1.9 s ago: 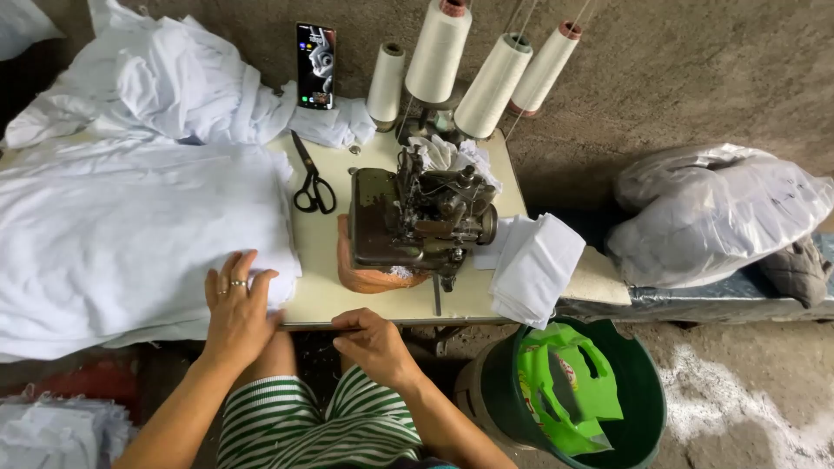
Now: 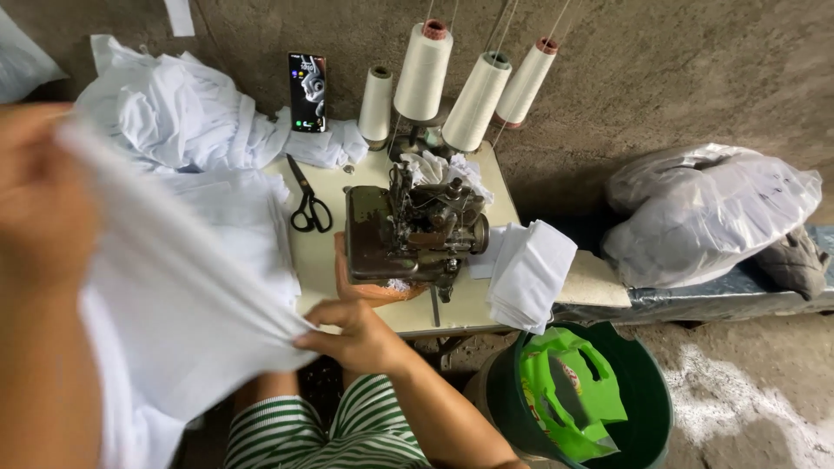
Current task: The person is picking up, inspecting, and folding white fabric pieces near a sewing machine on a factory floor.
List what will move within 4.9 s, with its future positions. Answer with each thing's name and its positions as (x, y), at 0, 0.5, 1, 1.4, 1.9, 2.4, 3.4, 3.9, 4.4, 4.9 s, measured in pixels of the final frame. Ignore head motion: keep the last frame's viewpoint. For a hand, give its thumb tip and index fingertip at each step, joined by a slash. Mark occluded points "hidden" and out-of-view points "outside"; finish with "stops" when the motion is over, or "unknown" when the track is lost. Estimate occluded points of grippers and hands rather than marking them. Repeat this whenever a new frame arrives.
large white garment piece: (169, 313) (265, 302) (278, 307) (288, 298) (277, 307) stops
white fabric cuff strip: (536, 274) (536, 274) (536, 274) (544, 263) (547, 267) (550, 272) (395, 308) (385, 321) (389, 297) (397, 303)
left hand: (63, 130)/(68, 114) (393, 255)/(388, 252) (416, 290)/(406, 253) (443, 307)/(437, 278) (523, 293)/(515, 278) (510, 296)/(508, 290) (395, 279)/(391, 287) (359, 262)/(362, 269) (362, 249)/(363, 237) (383, 241)/(383, 230)
right hand: (296, 344)/(299, 340) (361, 325)/(360, 320) (388, 324)/(387, 319) (518, 300)/(523, 298) (531, 298)/(531, 297) (578, 287)/(576, 283) (397, 332)/(402, 321) (421, 378)/(394, 354) (407, 360)/(415, 364) (410, 361)/(417, 379)

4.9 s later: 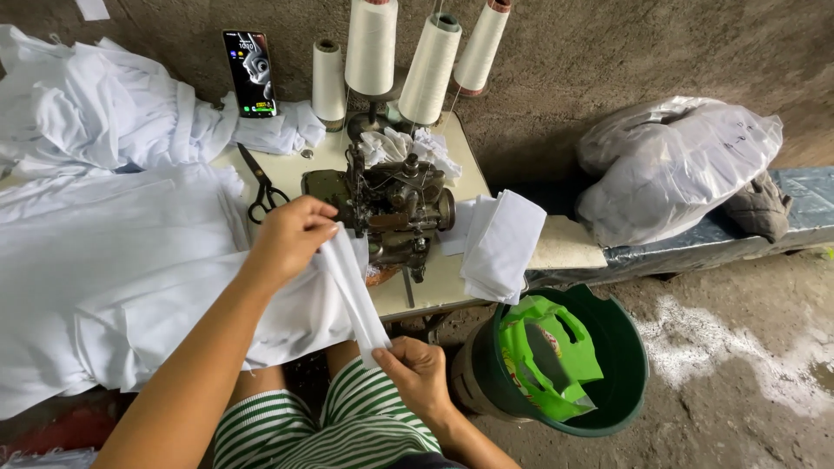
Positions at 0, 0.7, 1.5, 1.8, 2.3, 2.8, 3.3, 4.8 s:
large white garment piece: (215, 319) (215, 319) (211, 312) (207, 315) (205, 313) (199, 314) (194, 310) (202, 300)
white fabric cuff strip: (356, 294) (352, 310) (359, 317) (351, 305) (350, 290) (345, 279) (346, 279) (322, 219)
left hand: (335, 231)/(336, 219) (347, 240)/(341, 227) (380, 273)/(364, 235) (346, 287)/(364, 268) (354, 285)/(362, 263) (348, 278)/(359, 263) (349, 289)/(361, 264) (351, 258)/(352, 257)
right hand: (376, 352)/(385, 369) (360, 368)/(369, 344) (365, 348)/(362, 352) (357, 354)/(363, 352) (376, 278)/(360, 265) (373, 274)/(360, 262) (371, 271)/(357, 260) (371, 286)/(361, 278)

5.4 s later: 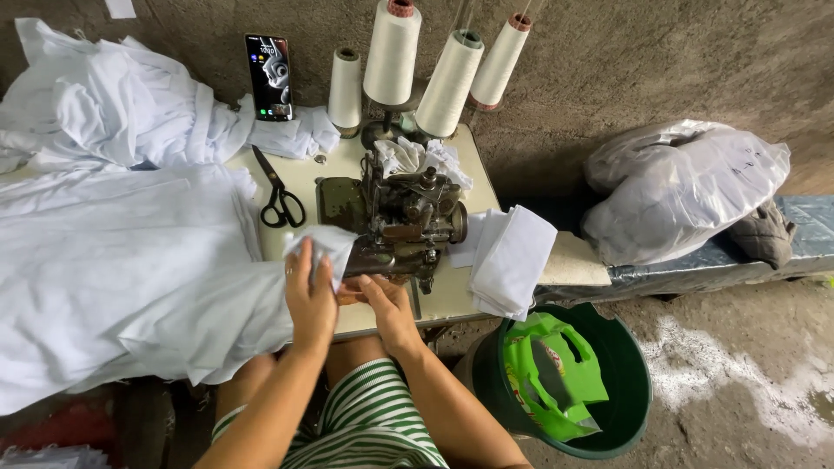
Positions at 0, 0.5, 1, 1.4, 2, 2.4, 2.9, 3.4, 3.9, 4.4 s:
large white garment piece: (222, 313) (345, 316) (339, 322) (319, 335) (195, 275) (200, 276) (230, 303) (264, 297) (292, 294) (244, 301)
white fabric cuff strip: (328, 250) (350, 267) (341, 270) (324, 279) (196, 167) (197, 177) (276, 261) (333, 264) (360, 273) (371, 287)
left hand: (329, 260)/(309, 235) (318, 286)/(316, 269) (270, 267)/(277, 288) (249, 314)/(252, 289) (197, 160)/(196, 139) (226, 179)/(230, 154) (254, 305)/(284, 243) (330, 240)/(326, 239) (346, 240)/(345, 224) (360, 277)/(366, 260)
right hand: (354, 267)/(339, 285) (390, 265)/(403, 267) (425, 258)/(426, 270) (401, 271)/(408, 270) (294, 224)/(301, 215) (292, 246)/(300, 226) (313, 224)/(306, 218) (354, 248)/(345, 251) (371, 302)/(373, 304) (386, 308)/(384, 310)

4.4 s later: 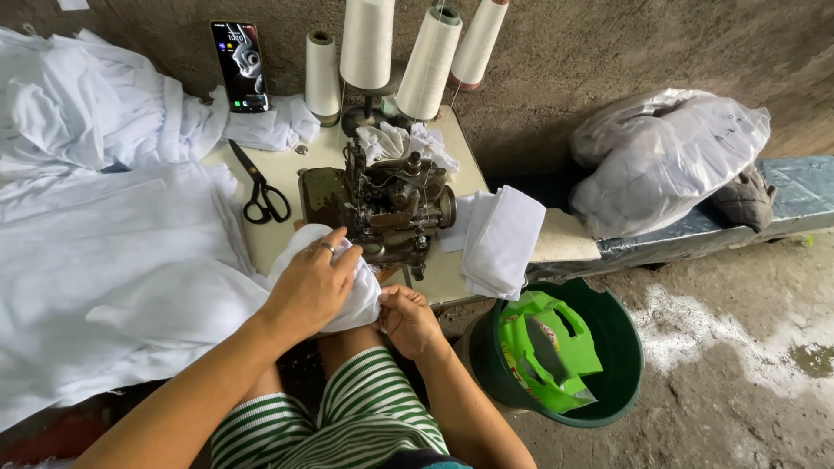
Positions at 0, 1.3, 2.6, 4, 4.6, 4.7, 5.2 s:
large white garment piece: (235, 300) (230, 299) (229, 304) (227, 290) (223, 295) (230, 305) (324, 291)
white fabric cuff strip: (364, 276) (360, 266) (357, 259) (346, 240) (329, 251) (336, 272) (305, 245)
left hand: (351, 267)/(356, 250) (359, 264)/(360, 252) (356, 255)/(361, 248) (343, 226)/(340, 199) (308, 238)/(287, 218) (346, 284)/(309, 261) (309, 264)/(304, 237)
right hand: (380, 296)/(378, 299) (367, 286)/(366, 287) (360, 286)/(367, 279) (359, 277)/(352, 267) (339, 265)/(335, 276) (357, 265)/(350, 273) (352, 296)/(349, 270)

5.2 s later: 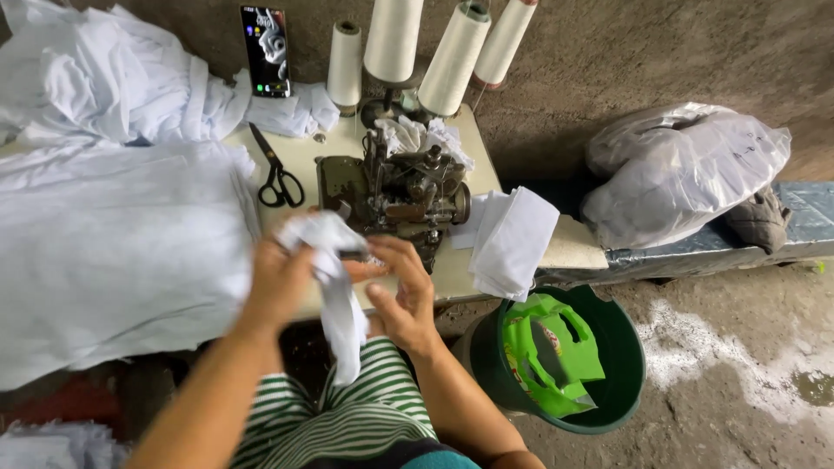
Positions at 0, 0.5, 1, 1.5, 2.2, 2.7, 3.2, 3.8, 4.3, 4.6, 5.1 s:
large white garment piece: (332, 280) (234, 283) (168, 285) (211, 337) (285, 315) (243, 301) (256, 296) stops
white fabric cuff strip: (517, 241) (517, 241) (517, 241) (517, 241) (517, 241) (517, 241) (518, 238) (521, 241) (564, 240) (508, 290) (372, 325)
right hand: (364, 284)/(362, 259) (255, 390)/(242, 360) (288, 404)/(252, 380) (258, 373)/(243, 355) (398, 313)/(344, 295) (347, 316)/(344, 314) (473, 275)/(471, 273) (507, 273)/(505, 270) (595, 270)/(591, 277) (508, 302)/(507, 296) (380, 332)/(389, 326)

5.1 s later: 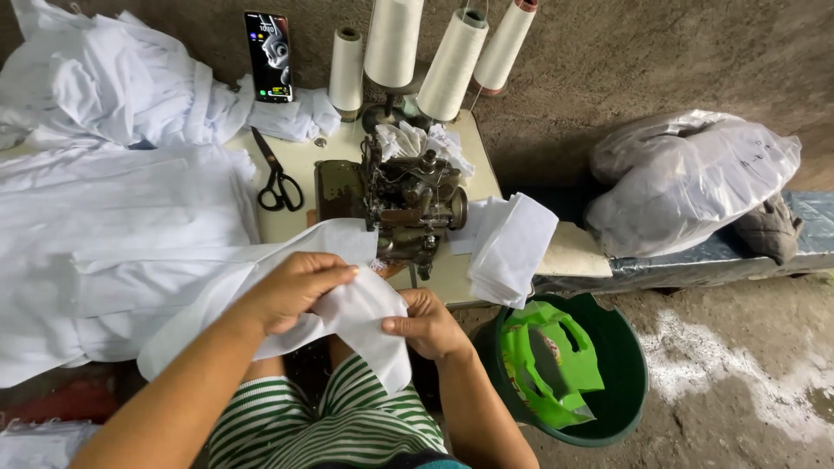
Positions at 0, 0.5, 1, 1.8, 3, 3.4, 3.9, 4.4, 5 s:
white fabric cuff strip: (369, 323) (350, 315) (344, 292) (354, 267) (358, 292) (356, 295) (358, 308) (362, 295) (360, 263)
left hand: (353, 276)/(353, 285) (335, 306)/(339, 301) (311, 230)/(307, 236) (334, 218)/(338, 203) (369, 227)/(361, 214) (361, 228)/(355, 218) (386, 263)/(374, 230) (380, 256)/(377, 227) (365, 282)/(348, 265)
right hand: (376, 330)/(386, 325) (375, 315)/(378, 318) (373, 333)/(367, 322) (374, 335)/(389, 341) (359, 347)/(371, 332) (355, 355)/(362, 349) (362, 346)/(360, 347) (365, 338)/(363, 339) (382, 316)/(392, 289)

